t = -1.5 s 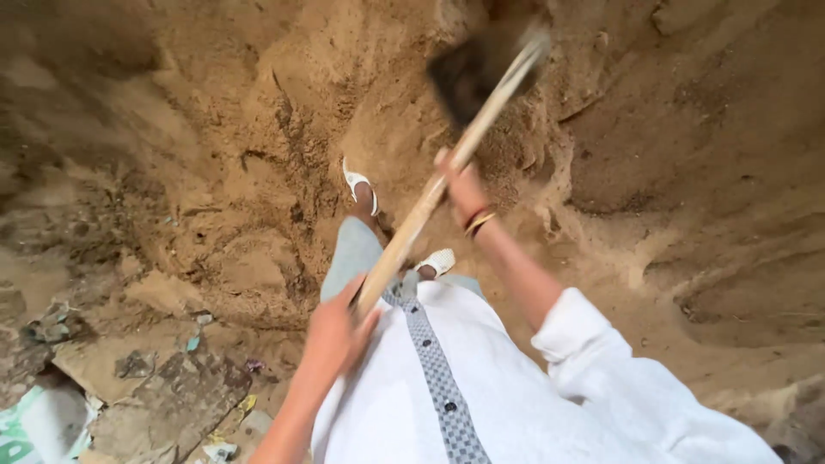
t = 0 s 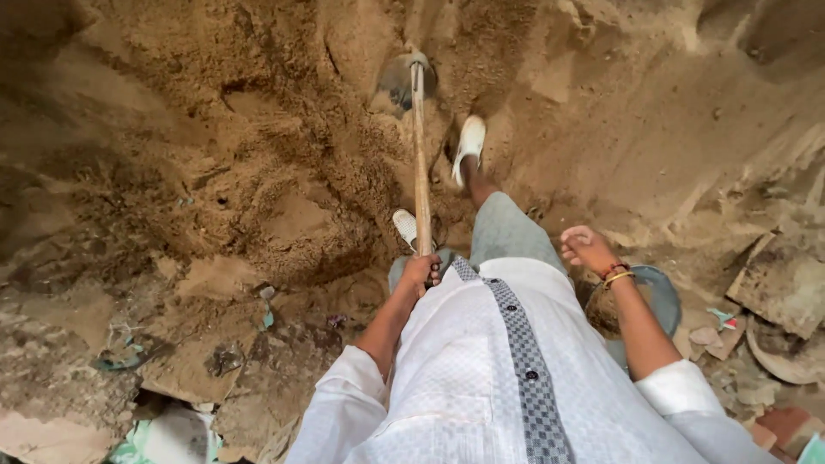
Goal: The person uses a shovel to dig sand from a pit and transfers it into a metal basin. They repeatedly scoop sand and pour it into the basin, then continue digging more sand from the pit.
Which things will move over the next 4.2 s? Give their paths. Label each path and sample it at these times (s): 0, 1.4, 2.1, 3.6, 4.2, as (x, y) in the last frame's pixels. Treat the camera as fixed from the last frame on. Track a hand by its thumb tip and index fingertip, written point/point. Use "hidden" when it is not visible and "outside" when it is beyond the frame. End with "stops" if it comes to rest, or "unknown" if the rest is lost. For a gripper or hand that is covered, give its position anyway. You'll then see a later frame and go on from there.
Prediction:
wooden-handled shovel: (419, 142) (487, 220) (520, 241) (478, 243) (443, 255)
left hand: (439, 258)/(434, 259) (526, 285)/(525, 296) (563, 299)/(556, 313) (495, 259)/(500, 261) (386, 233)/(400, 243)
right hand: (567, 236)/(564, 236) (511, 306)/(512, 298) (555, 316)/(554, 317) (501, 310)/(502, 313) (627, 277)/(603, 254)

